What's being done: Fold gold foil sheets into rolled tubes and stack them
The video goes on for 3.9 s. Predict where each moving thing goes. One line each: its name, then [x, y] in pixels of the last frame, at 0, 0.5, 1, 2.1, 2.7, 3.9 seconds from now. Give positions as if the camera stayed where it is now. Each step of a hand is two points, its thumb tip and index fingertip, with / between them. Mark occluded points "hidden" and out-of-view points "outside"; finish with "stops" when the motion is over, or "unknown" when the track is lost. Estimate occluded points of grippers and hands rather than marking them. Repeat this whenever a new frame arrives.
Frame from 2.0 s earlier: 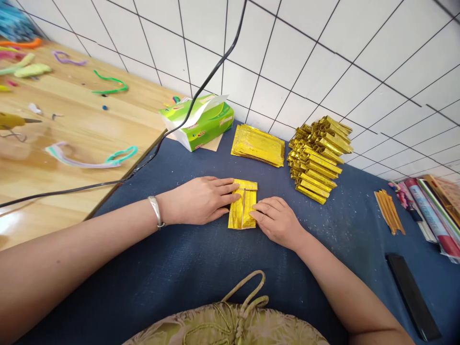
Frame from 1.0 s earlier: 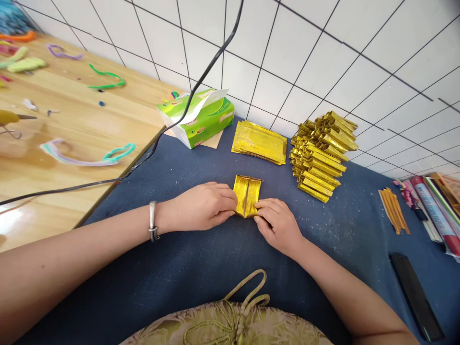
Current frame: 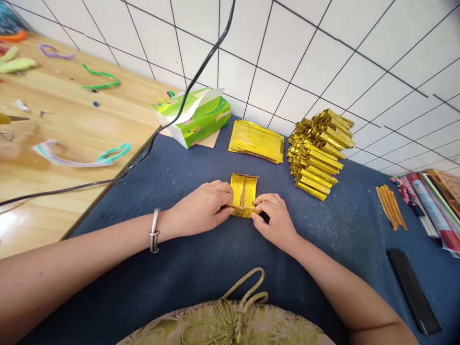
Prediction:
gold foil sheet: [243, 196] [243, 195] [244, 195] [232, 198] [236, 199] [241, 196]
left hand: [233, 208]/[230, 212] [233, 207]/[230, 211] [233, 209]/[227, 207] [222, 178]/[224, 178] [217, 194]/[225, 201] [225, 201]/[234, 197]
right hand: [256, 215]/[257, 217] [256, 215]/[257, 216] [255, 215]/[257, 211] [259, 215]/[249, 212] [251, 220]/[252, 204] [259, 213]/[255, 201]

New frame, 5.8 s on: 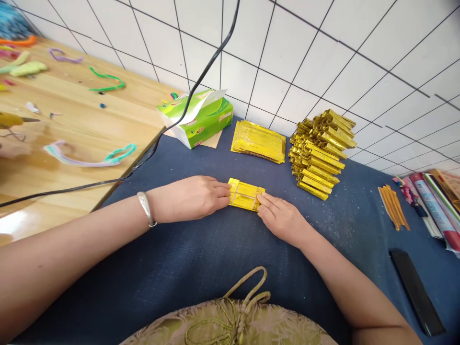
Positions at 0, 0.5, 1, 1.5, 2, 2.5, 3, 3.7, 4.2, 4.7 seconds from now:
right hand: [263, 215]/[257, 210] [263, 213]/[258, 209] [264, 209]/[261, 211] [264, 206]/[263, 209] [264, 206]/[263, 205] [264, 207]/[253, 208] [263, 212]/[254, 209] [261, 213]/[253, 209] [261, 211]/[258, 204] [265, 209]/[259, 206]

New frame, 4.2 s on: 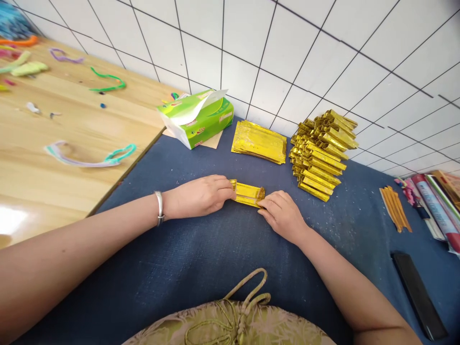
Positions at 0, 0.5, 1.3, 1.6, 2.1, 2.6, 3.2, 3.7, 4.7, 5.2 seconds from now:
gold foil sheet: [247, 195] [248, 194] [249, 201] [249, 202] [248, 201] [248, 205] [251, 202] [251, 198] [250, 206] [251, 206]
left hand: [226, 200]/[236, 200] [228, 198]/[231, 201] [231, 196]/[233, 198] [235, 193]/[236, 195] [235, 192]/[235, 194] [235, 198]/[233, 198] [230, 199]/[232, 203] [232, 196]/[239, 190] [242, 206]/[243, 206] [246, 211]/[247, 206]
right hand: [262, 212]/[259, 205] [265, 210]/[259, 207] [270, 206]/[265, 208] [270, 204]/[265, 207] [268, 206]/[266, 206] [269, 206]/[267, 206] [268, 207]/[263, 206] [270, 208]/[265, 204] [256, 211]/[251, 205] [258, 211]/[253, 207]

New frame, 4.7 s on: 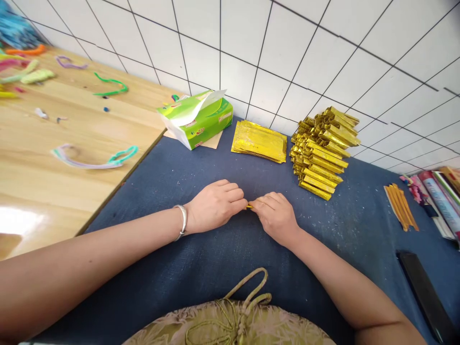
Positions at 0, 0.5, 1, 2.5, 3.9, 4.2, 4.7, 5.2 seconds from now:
gold foil sheet: [249, 205] [250, 205] [249, 206] [250, 196] stops
left hand: [242, 205]/[243, 205] [246, 210]/[247, 205] [243, 206]/[244, 208] [235, 193]/[238, 194] [231, 195]/[233, 195] [230, 197]/[231, 198] [234, 192]/[234, 193] [236, 191]/[230, 193]
right hand: [255, 210]/[251, 205] [257, 210]/[252, 206] [255, 210]/[250, 207] [269, 202]/[261, 196] [267, 204]/[265, 193] [266, 206]/[264, 203] [267, 198]/[269, 205] [266, 197]/[270, 203]

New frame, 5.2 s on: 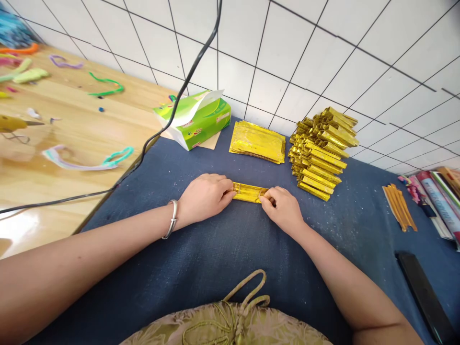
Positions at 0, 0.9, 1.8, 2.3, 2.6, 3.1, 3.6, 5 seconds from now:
gold foil sheet: [249, 194] [248, 191] [243, 215] [241, 209] [238, 204] [239, 203] [241, 201] [243, 203]
left hand: [234, 193]/[228, 194] [234, 211]/[239, 209] [236, 213]/[254, 208] [235, 210]/[237, 212] [228, 199]/[231, 205] [218, 216]/[223, 213] unknown
right hand: [264, 198]/[268, 205] [254, 213]/[244, 203] [261, 223]/[245, 217] [267, 211]/[254, 198] [261, 213]/[253, 203] [262, 212]/[254, 203] [260, 206]/[256, 204] [258, 205]/[256, 206]

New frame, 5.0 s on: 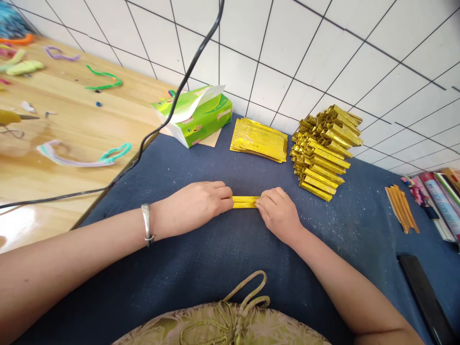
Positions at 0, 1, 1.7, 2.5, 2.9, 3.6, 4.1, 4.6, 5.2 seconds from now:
gold foil sheet: [244, 202] [243, 201] [242, 200] [243, 202] [253, 203] [266, 192] [267, 191] [267, 185] [267, 192]
left hand: [226, 208]/[226, 211] [226, 209]/[227, 210] [227, 197]/[224, 196] [229, 199]/[225, 198] [247, 204]/[243, 202] [259, 191]/[257, 191] [261, 190]/[259, 192] [259, 182]/[258, 181] [263, 191]/[257, 193]
right hand: [259, 205]/[257, 206] [258, 209]/[253, 205] [257, 201]/[256, 200] [257, 207]/[256, 203] [261, 206]/[260, 206] [271, 197]/[269, 194] [270, 193]/[267, 190] [275, 193]/[274, 192] [270, 194]/[267, 193]

